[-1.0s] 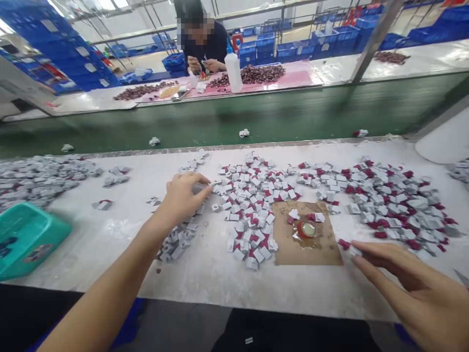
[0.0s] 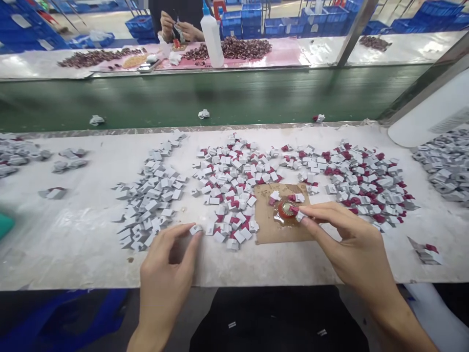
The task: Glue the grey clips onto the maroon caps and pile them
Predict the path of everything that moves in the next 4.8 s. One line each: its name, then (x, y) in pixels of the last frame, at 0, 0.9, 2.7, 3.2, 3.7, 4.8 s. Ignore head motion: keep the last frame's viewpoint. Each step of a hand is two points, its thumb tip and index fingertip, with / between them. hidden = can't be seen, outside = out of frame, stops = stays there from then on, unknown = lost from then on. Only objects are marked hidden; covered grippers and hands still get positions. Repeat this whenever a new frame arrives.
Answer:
maroon cap with grey base: (298, 212) (326, 230) (121, 123) stops
grey clip: (195, 230) (313, 226) (116, 125) stops
maroon cap with grey base: (318, 118) (318, 118) hidden (308, 213) (296, 211) (315, 222)
grey clip: hidden hidden (183, 192) (206, 210) (206, 208) (302, 219)
left hand: (198, 234)/(194, 230) (315, 231)/(309, 221) (194, 198)/(195, 197) (201, 218)/(202, 221) (209, 212)/(205, 205) (304, 226)/(312, 223)
right hand: (306, 217)/(296, 212) (309, 227)/(306, 219) unknown

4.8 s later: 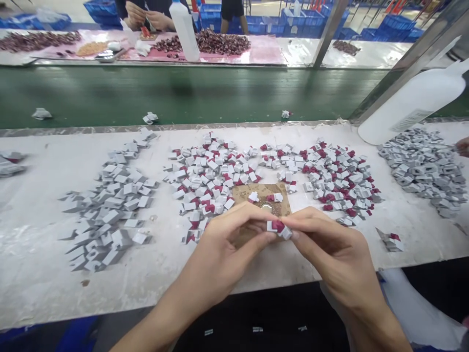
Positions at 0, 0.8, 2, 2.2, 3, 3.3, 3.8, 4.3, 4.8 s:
maroon cap with grey base: (282, 230) (243, 100) (181, 116) stops
grey clip: (271, 226) (239, 100) (176, 118) stops
maroon cap with grey base: (286, 114) (263, 114) (285, 194) (305, 223) (304, 224) (305, 228) (303, 235) (295, 228) (270, 217)
grey clip: hidden hidden hidden hidden (167, 236) (181, 235) (181, 238) (181, 241) (241, 223)
left hand: (278, 231)/(285, 227) (249, 113)/(245, 109) (123, 195)/(124, 188) (132, 191)/(131, 188) (171, 235)/(178, 218) (173, 232)/(183, 223) unknown
right hand: (288, 232)/(279, 222) (265, 117)/(259, 110) (287, 195)/(284, 193) (303, 227)/(302, 217) (310, 231)/(304, 229) (309, 241)/(301, 242) (303, 237)/(302, 231) (302, 231)/(293, 225) (279, 217)/(274, 213)

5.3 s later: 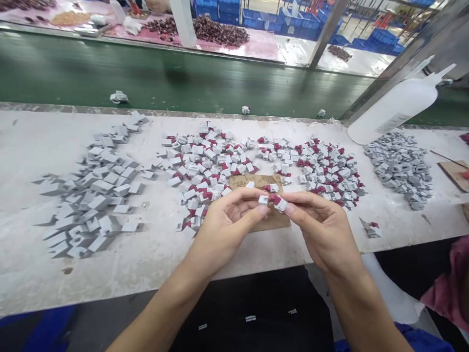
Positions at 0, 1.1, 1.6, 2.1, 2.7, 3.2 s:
maroon cap with grey base: (278, 202) (205, 86) (164, 86) stops
grey clip: (264, 199) (202, 86) (158, 88) stops
maroon cap with grey base: (245, 110) hidden hidden (303, 216) (271, 200) (275, 191)
left hand: (275, 206)/(273, 198) (216, 102)/(207, 100) (139, 127)/(140, 119) (133, 135)/(137, 136) (151, 161)/(146, 160) unknown
right hand: (279, 203)/(278, 197) (225, 105)/(217, 102) unknown

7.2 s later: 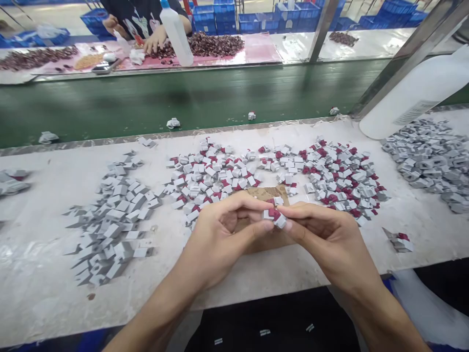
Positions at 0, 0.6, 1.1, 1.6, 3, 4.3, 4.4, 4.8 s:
maroon cap with grey base: (278, 217) (228, 114) (139, 117) stops
grey clip: (267, 214) (226, 116) (135, 121) stops
maroon cap with grey base: (251, 116) hidden hidden (310, 230) (281, 224) (209, 97) (217, 91) (217, 103)
grey clip: hidden hidden hidden hidden (259, 214) (200, 92) (210, 87) (212, 106)
left hand: (284, 222)/(277, 213) (230, 119)/(229, 115) (192, 136)/(199, 128) (148, 159)/(147, 157) (273, 214)/(268, 207) (225, 122)/(224, 119) (235, 113)/(233, 113) (237, 124)/(236, 116)
right hand: (278, 222)/(276, 212) (243, 114)/(235, 111) unknown

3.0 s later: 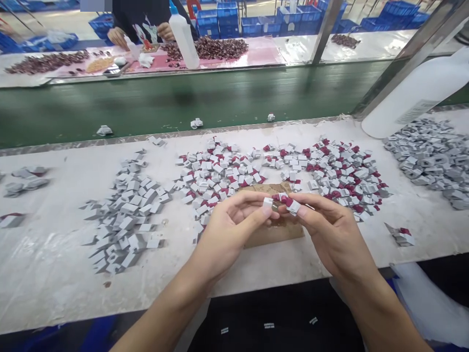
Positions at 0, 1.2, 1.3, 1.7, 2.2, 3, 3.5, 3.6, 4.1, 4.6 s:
maroon cap with grey base: (290, 204) (224, 96) (228, 90) (229, 102) stops
grey clip: (267, 202) (217, 91) (223, 87) (224, 104) stops
maroon cap with grey base: (271, 117) hidden hidden hidden hidden (279, 205) (300, 204) (307, 202) (302, 200) (278, 169)
grey clip: hidden hidden hidden hidden hidden (174, 214) (262, 203) (282, 203) (293, 204) (255, 168)
left hand: (279, 204)/(274, 199) (231, 121)/(230, 118) (240, 112)/(238, 113) (242, 123)/(240, 115) (165, 143)/(158, 142) (178, 220)/(182, 214) (265, 210)/(261, 205) (283, 207)/(281, 203) (292, 212)/(290, 206) (274, 187)/(265, 184)
right hand: (293, 204)/(288, 198) (245, 117)/(236, 117) (255, 117)/(248, 114) unknown

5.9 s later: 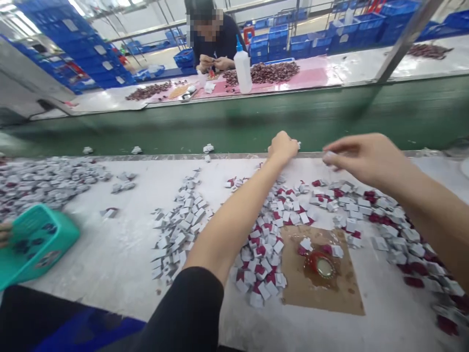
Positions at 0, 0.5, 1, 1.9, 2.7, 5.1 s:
maroon cap with grey base: (298, 145) (276, 162) stops
maroon cap with grey base: (329, 156) hidden hidden (345, 280) (375, 284) (274, 141)
grey clip: hidden hidden hidden (256, 254) (333, 267) (269, 144)
left hand: (291, 143)/(291, 145) (211, 174)/(211, 181) (206, 185)/(202, 183) (274, 272)/(253, 255) (353, 282)/(336, 266) (199, 184)/(196, 186)

